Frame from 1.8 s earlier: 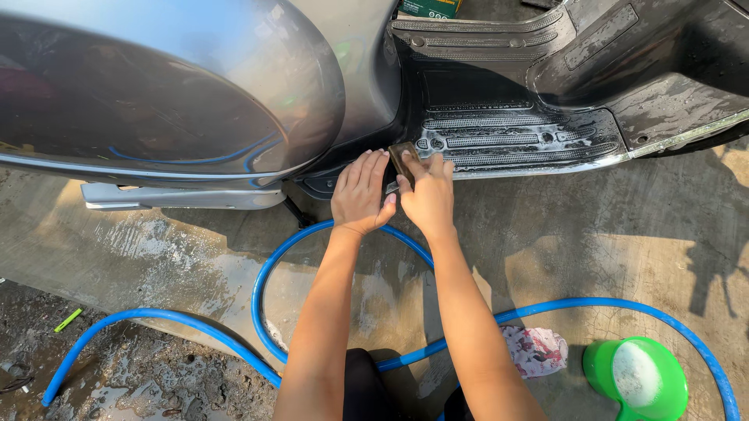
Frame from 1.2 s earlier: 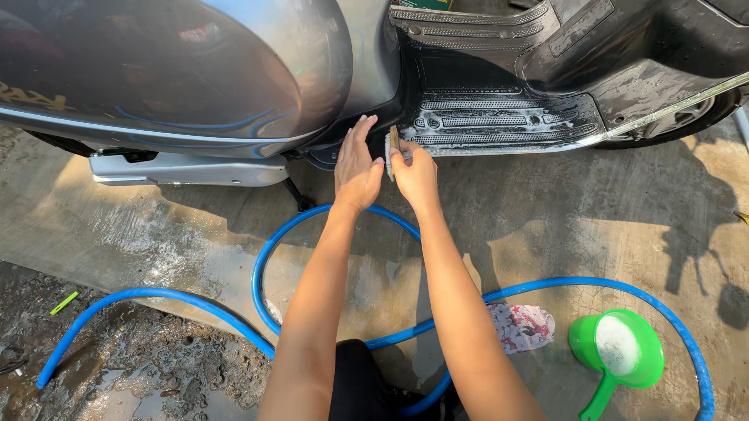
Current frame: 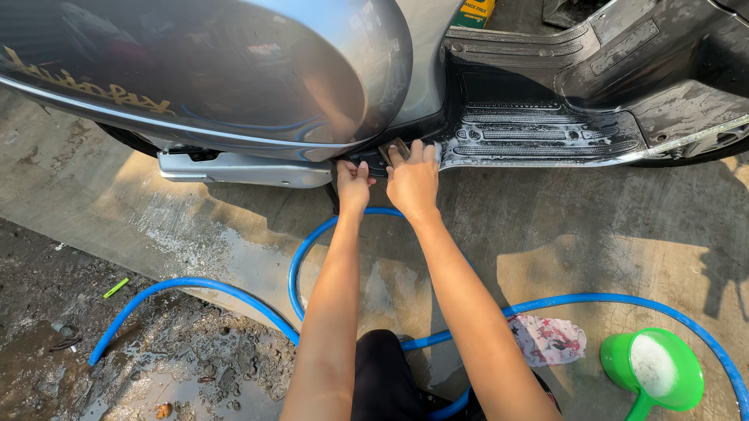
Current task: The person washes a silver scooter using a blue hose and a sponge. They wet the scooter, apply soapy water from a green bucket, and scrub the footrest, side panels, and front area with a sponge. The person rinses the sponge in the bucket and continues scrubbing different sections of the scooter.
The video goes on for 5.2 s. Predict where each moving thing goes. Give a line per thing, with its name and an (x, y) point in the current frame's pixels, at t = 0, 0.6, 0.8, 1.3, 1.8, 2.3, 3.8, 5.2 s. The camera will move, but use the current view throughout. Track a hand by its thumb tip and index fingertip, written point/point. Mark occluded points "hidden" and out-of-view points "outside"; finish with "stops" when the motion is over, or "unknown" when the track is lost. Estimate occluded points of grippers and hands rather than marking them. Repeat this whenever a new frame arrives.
wooden scrub brush: (394, 151) (403, 138) (392, 141) (400, 136) (432, 128) (393, 134) (383, 158) (454, 90)
left hand: (363, 162)/(358, 167) (363, 160)/(353, 160) (361, 158)/(355, 161) (362, 159)/(353, 158) (361, 160)/(349, 157) (362, 160)/(352, 160) (361, 160)/(358, 159) (423, 160)/(423, 146)
right hand: (395, 169)/(396, 145) (415, 147)/(403, 125) (406, 139)/(405, 129) (416, 139)/(411, 129) (448, 131)/(443, 122) (408, 139)/(404, 124) (374, 169)/(384, 155) (451, 97)/(462, 88)

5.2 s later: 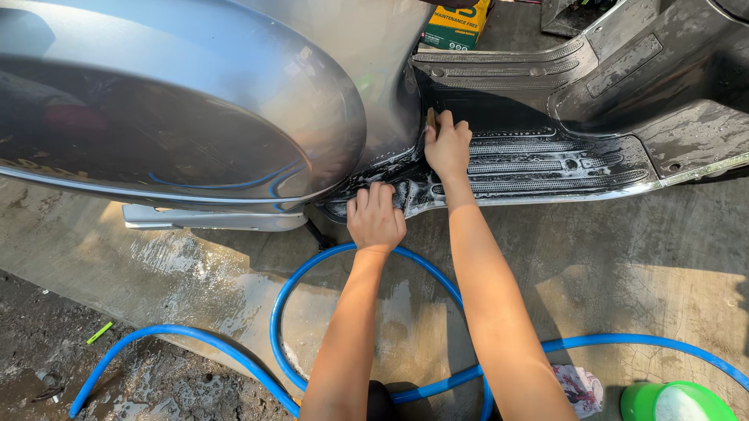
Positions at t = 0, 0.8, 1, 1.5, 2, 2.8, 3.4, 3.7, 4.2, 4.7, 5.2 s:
wooden scrub brush: (431, 122) (556, 147) (484, 157) (596, 166) (631, 164) (615, 130) (620, 160) (507, 185) (726, 366) (660, 414) (575, 188)
left hand: (393, 206)/(392, 190) (391, 206)/(390, 192) (393, 207)/(390, 195) (389, 203)/(388, 191) (386, 204)/(387, 192) (386, 204)/(386, 193) (388, 204)/(387, 194) (386, 205)/(387, 194) (376, 205)/(376, 197) (391, 196)/(379, 190) (409, 184)/(399, 178)
right hand: (428, 129)/(439, 118) (550, 150)/(559, 136) (480, 171)/(488, 152) (585, 179)/(600, 161) (623, 184)/(627, 160) (605, 136)/(618, 124) (609, 176)/(624, 155) (503, 202)/(513, 182) (717, 363)/(748, 355) (647, 402)/(668, 406) (573, 198)/(594, 189)

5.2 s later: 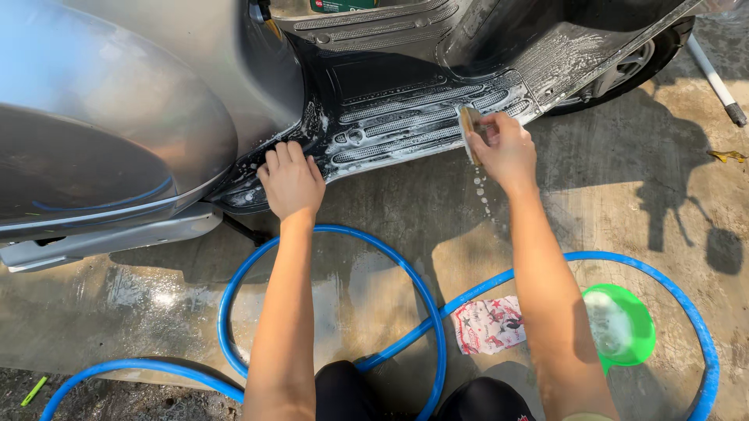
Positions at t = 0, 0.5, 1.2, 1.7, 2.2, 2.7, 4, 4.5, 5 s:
wooden scrub brush: (470, 130) (389, 65) (318, 57) (318, 65) (315, 63) (393, 62) (470, 85) (385, 57) (336, 94)
left hand: (310, 158)/(296, 154) (310, 162)/(303, 163) stops
right hand: (470, 139)/(487, 128) (385, 70)/(395, 60) (323, 74)/(323, 52) (323, 66)/(326, 57) (320, 77)/(324, 56) (394, 79)/(396, 52) (470, 103)/(466, 75) (391, 76)/(384, 53) (339, 115)/(338, 89)

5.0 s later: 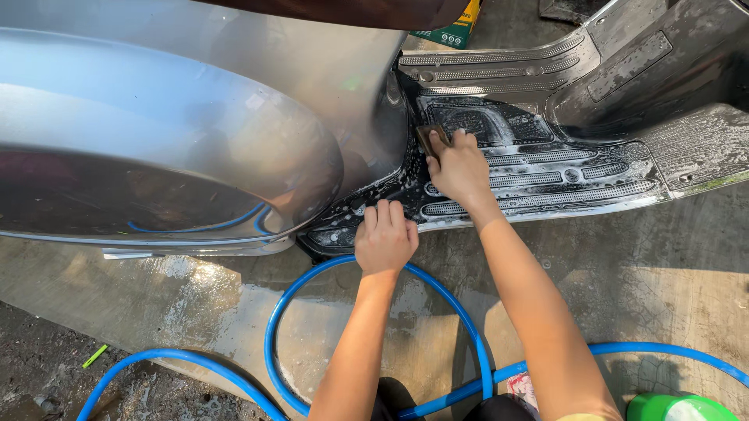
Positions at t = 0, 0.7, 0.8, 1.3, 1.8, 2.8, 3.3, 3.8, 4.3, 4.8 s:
wooden scrub brush: (432, 139) (413, 103) (421, 136) (404, 127) (388, 178) (362, 163) (360, 168) (362, 180) (359, 169) (349, 137)
left hand: (403, 218)/(396, 217) (404, 219)/(396, 217) (405, 219)/(396, 215) (404, 219)/(396, 216) (397, 226)/(391, 217) (346, 262)/(340, 251) (289, 250)/(250, 222) (312, 268)/(280, 240) (313, 269)/(281, 243) (312, 274)/(284, 247)
right hand: (430, 161)/(434, 134) (420, 114)/(420, 97) (424, 145)/(428, 127) (408, 148)/(416, 116) (387, 197)/(377, 169) (356, 181)/(352, 135) (346, 189)/(356, 143) (351, 200)/(359, 158) (348, 190)/(356, 148) (340, 173)/(349, 131)

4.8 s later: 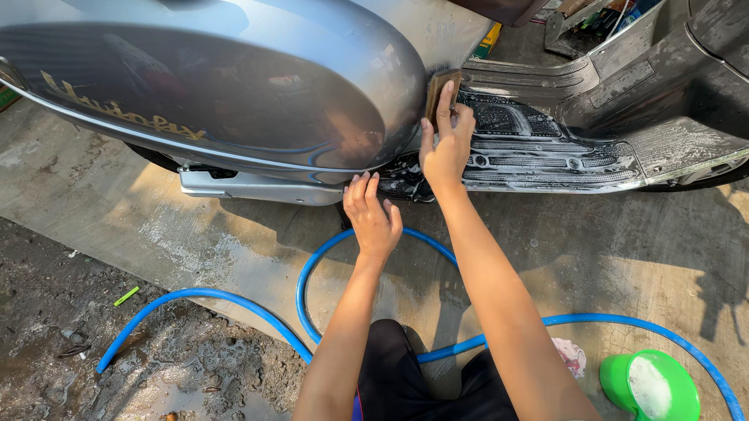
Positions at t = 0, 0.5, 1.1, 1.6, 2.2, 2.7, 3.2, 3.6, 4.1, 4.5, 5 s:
wooden scrub brush: (441, 95) (425, 86) (392, 119) (380, 129) (392, 142) (375, 169) (247, 102) (351, 84) (382, 93) outside outside
left hand: (387, 203)/(374, 175) (366, 212)/(348, 184) (345, 219)/(326, 193) (378, 221)/(362, 192) (381, 225)/(367, 198) (374, 230)/(359, 203) (368, 215)/(344, 195) (309, 219)/(282, 197) (315, 175)/(280, 144) (338, 109)/(280, 66) (358, 116)/(284, 72)
right hand: (423, 124)/(447, 88) (408, 125)/(429, 87) (378, 148)/(393, 110) (377, 155)/(374, 122) (383, 166)/(387, 128) (392, 181)/(362, 166) (285, 132)/(233, 108) (352, 121)/(344, 76) (376, 124)/(381, 71) (281, 32)/outside (344, 32)/outside

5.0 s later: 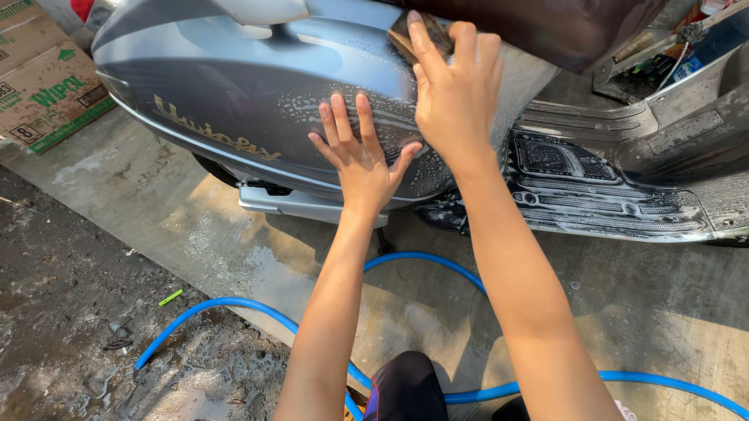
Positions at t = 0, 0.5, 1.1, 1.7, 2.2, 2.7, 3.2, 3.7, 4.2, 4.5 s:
wooden scrub brush: (420, 37) (498, 96) (492, 91) (360, 23) (433, 44) (436, 49) (463, 59) (503, 76) (487, 195) (471, 202)
left hand: (418, 145)/(358, 103) (415, 146)/(354, 104) (416, 148)/(356, 103) (414, 146)/(361, 104) (291, 58)/(264, 11) (344, 82)/(337, 26) (405, 105)/(386, 61) (399, 115)/(386, 72) stops
right hand: (417, 70)/(413, 24) (484, 117)/(497, 80) (480, 112)/(494, 76) (377, 61)/(352, 7) (437, 79)/(424, 36) (441, 87)/(434, 44) (461, 93)/(462, 50) (491, 105)/(502, 77) (482, 207)/(488, 183) (467, 220)/(461, 199)

